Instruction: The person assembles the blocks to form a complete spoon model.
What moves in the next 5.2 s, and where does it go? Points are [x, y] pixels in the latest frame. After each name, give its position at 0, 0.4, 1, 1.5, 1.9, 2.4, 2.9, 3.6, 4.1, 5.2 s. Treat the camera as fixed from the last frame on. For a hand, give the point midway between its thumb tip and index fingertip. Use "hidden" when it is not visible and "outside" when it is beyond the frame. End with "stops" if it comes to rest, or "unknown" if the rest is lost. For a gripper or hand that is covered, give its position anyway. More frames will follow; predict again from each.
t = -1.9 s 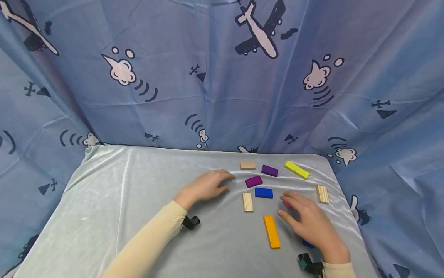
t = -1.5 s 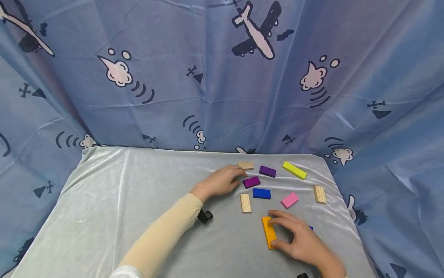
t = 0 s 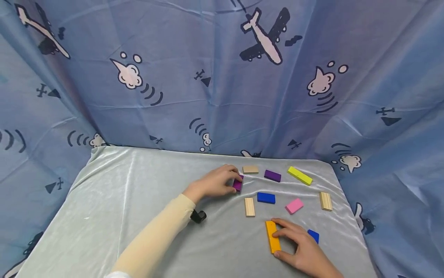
magenta-purple block: [238, 184] [225, 194] [220, 229] [220, 233] stops
long orange block: [273, 237] [273, 237] [273, 237] [273, 237] [273, 237] [273, 237] [273, 236] [259, 221] [233, 207] [222, 209]
left hand: [247, 186] [235, 198] [229, 234] [228, 239] stops
right hand: [277, 244] [277, 244] [276, 244] [276, 242] [276, 242] [276, 242] [276, 241] [263, 227] [239, 214] [228, 214]

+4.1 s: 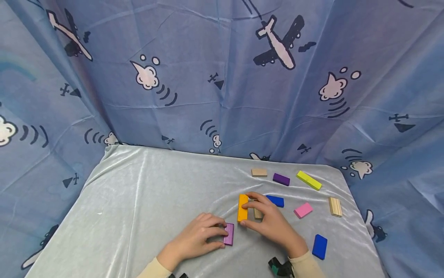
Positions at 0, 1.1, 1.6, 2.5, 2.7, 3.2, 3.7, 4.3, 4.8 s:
long orange block: [243, 208] [231, 209] stops
right hand: [248, 215] [237, 215] [237, 215] [263, 221] [275, 228] [301, 242] [317, 250] [323, 251] [319, 252]

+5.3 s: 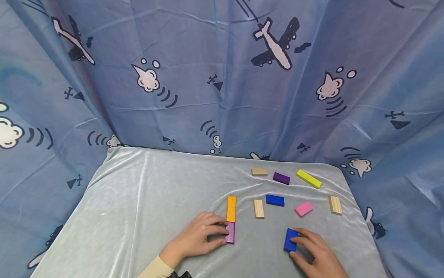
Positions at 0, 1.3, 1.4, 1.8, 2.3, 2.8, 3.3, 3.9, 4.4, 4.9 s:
blue block: [291, 240] [231, 254] stops
right hand: [295, 247] [238, 261] [236, 261] [235, 261] [235, 261] [237, 258] [245, 245] [257, 217] [272, 204] [282, 204]

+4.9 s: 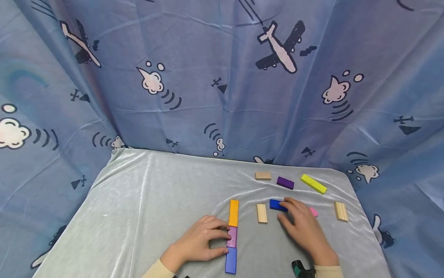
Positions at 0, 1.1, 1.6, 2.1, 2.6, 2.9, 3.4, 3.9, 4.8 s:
blue block: [278, 205] [277, 206] [275, 204] [267, 199] [248, 193] [241, 193] [235, 196] stops
right hand: [285, 209] [288, 209] [287, 207] [279, 201] [260, 196] [252, 194] [246, 197] [247, 199] [251, 195]

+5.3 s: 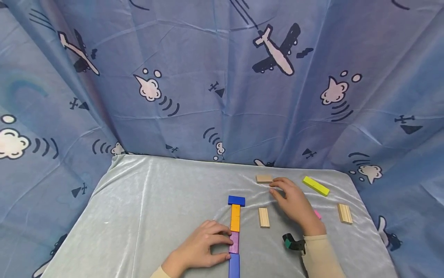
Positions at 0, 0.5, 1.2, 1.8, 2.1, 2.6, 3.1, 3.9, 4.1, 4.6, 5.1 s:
long yellow block: [316, 186] [316, 186] [316, 185] [315, 186] [316, 186] [316, 185] [309, 178] [264, 176] [255, 178] [240, 186] [237, 191]
right hand: [277, 188] [305, 177] [324, 180] [327, 188] [327, 189] [327, 188] [320, 182] [278, 179] [268, 181] [252, 188] [249, 193]

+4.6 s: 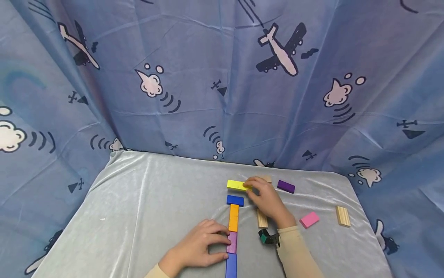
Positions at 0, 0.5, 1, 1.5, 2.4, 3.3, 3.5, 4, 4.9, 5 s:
striped natural wood block: [262, 219] [262, 219] [262, 219] [262, 219] [262, 219] [261, 219] [261, 219] [261, 215] [255, 186] [253, 184]
right hand: [252, 188] [249, 193] [249, 194] [250, 195] [259, 198] [270, 222] [270, 221] [269, 216] [262, 189] [261, 187]

